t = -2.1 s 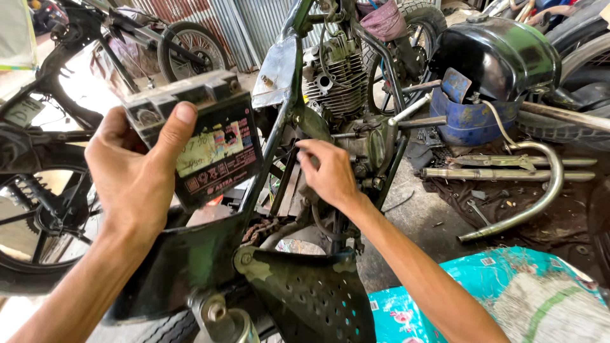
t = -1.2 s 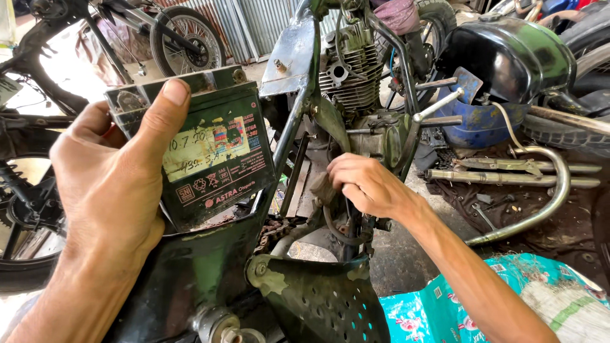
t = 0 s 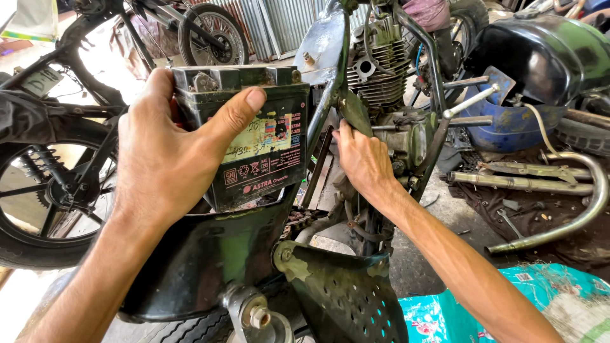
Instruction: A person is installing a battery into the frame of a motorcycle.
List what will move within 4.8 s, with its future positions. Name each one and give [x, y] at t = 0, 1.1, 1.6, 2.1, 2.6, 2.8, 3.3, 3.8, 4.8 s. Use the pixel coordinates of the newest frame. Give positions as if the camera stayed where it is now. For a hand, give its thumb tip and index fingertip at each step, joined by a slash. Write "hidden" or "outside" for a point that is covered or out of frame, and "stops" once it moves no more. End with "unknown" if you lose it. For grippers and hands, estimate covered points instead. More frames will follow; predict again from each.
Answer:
black metal battery strap: [317, 170] [319, 170] [319, 172] [320, 175] [328, 180] [327, 179] [334, 174] [331, 176] [351, 196]
left hand: [259, 97]/[205, 118] [263, 103]/[191, 74] [266, 101]/[198, 86] [259, 92]/[196, 83] [255, 91]/[213, 104] [254, 90]/[201, 123] [253, 89]/[210, 123] [253, 90]/[206, 120] [254, 89]/[211, 116]
right hand: [335, 137]/[344, 123] [347, 135]/[345, 130] [346, 143]/[340, 141] [338, 145]/[328, 130] [350, 164]/[346, 147] [348, 160]/[343, 145] [364, 152]/[356, 133] [359, 150]/[350, 140] [373, 167]/[388, 180]

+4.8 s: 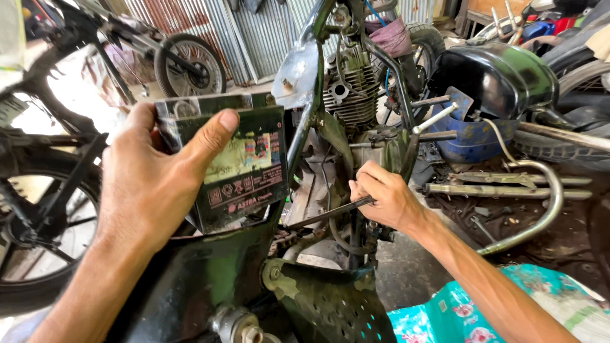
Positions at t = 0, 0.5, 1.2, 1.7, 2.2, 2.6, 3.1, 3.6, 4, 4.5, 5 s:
black motorcycle battery: [229, 162] [236, 160] [349, 165] [334, 178] [337, 178] [322, 158] [312, 159] [310, 171] [296, 185] [281, 200] [275, 210]
black metal battery strap: [329, 213] [346, 241] [361, 236] stops
left hand: [230, 118]/[190, 144] [267, 157]/[210, 143] [384, 208]/[381, 141] [367, 216]/[377, 128] [365, 211]/[364, 149] [362, 186]/[329, 160] [384, 160]/[332, 148] [352, 106]/[326, 115] [353, 116]/[322, 116] [342, 128]/[320, 121] [341, 136]/[319, 120]
right hand: [348, 184]/[363, 195] [377, 238]/[374, 242] [377, 189]/[399, 135] [361, 202]/[385, 150] [359, 201]/[376, 150] [343, 211]/[390, 131] [326, 209]/[368, 119] [312, 219]/[348, 143] [297, 222]/[307, 148] [292, 225]/[298, 162] [288, 225]/[285, 164]

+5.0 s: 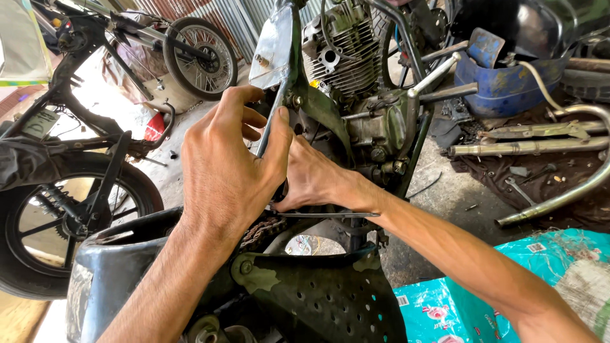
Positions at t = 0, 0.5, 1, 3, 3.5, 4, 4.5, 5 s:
black motorcycle battery: [279, 189] [292, 186] [286, 177] hidden [273, 171] stops
left hand: [283, 112]/[261, 97] [283, 122]/[260, 98] [267, 126]/[249, 113] unknown
right hand: [271, 207]/[261, 145] [289, 195]/[282, 149] [332, 171]/[316, 163] [408, 282]/[408, 272] [343, 266]/[342, 268] [306, 277]/[306, 274] [393, 258]/[390, 249] [319, 137]/[313, 134]

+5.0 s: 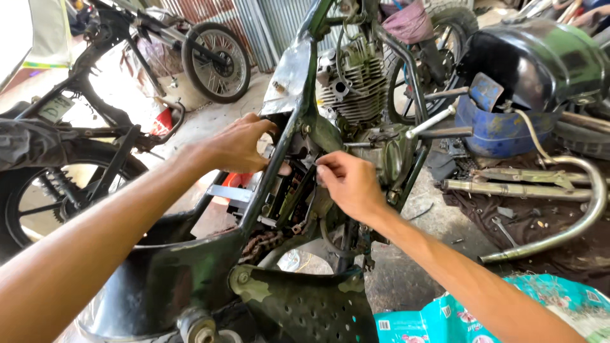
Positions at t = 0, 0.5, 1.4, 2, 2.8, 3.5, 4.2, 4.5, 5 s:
black metal battery strap: [297, 194] [290, 200] [284, 197] stops
left hand: [289, 167]/[277, 136] [305, 181]/[286, 159] [305, 172]/[291, 150] [299, 168]/[287, 151] [302, 181]/[294, 164] [301, 180]/[295, 165] [296, 179]/[287, 147] [293, 179]/[290, 151] [293, 177]/[292, 152]
right hand: [322, 174]/[318, 170] [309, 160]/[305, 155] [303, 148]/[302, 142] [313, 162]/[305, 151] [305, 158]/[305, 150] [313, 160]/[304, 147] stops

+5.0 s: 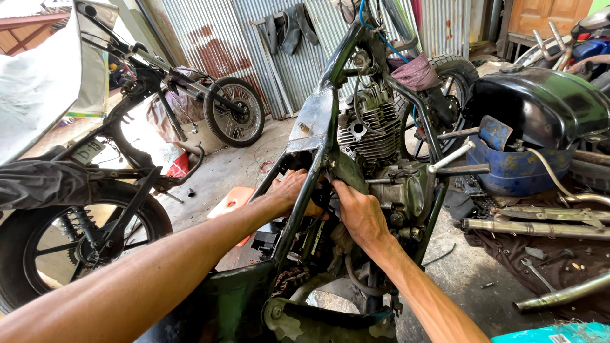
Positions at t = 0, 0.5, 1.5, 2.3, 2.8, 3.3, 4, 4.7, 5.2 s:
left hand: [322, 214]/[319, 189] [322, 213]/[319, 195] [325, 216]/[318, 192] [329, 217]/[326, 188] [327, 216]/[326, 187] [336, 210]/[328, 186] [330, 215]/[324, 191] [328, 221]/[323, 191] [327, 221]/[319, 191]

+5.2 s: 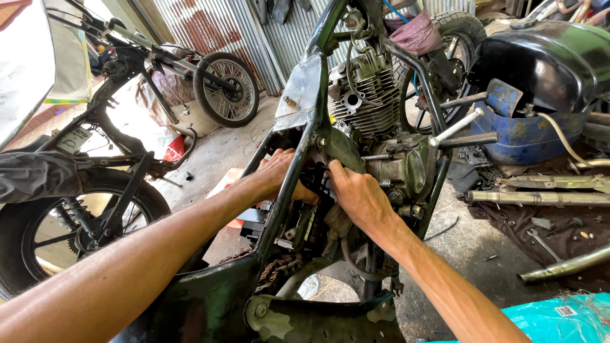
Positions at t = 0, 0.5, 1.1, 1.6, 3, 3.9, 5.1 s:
left hand: [318, 203]/[309, 171] [323, 199]/[314, 183] [321, 198]/[310, 174] [315, 193]/[311, 161] [328, 169]/[315, 165] [327, 166]/[318, 163] [320, 175]/[313, 169]
right hand: [336, 177]/[332, 170] [339, 178]/[329, 168] [340, 176]/[327, 164] [338, 174]/[329, 168] [339, 176]/[334, 174] [329, 162]/[329, 160] [326, 162]/[328, 160]

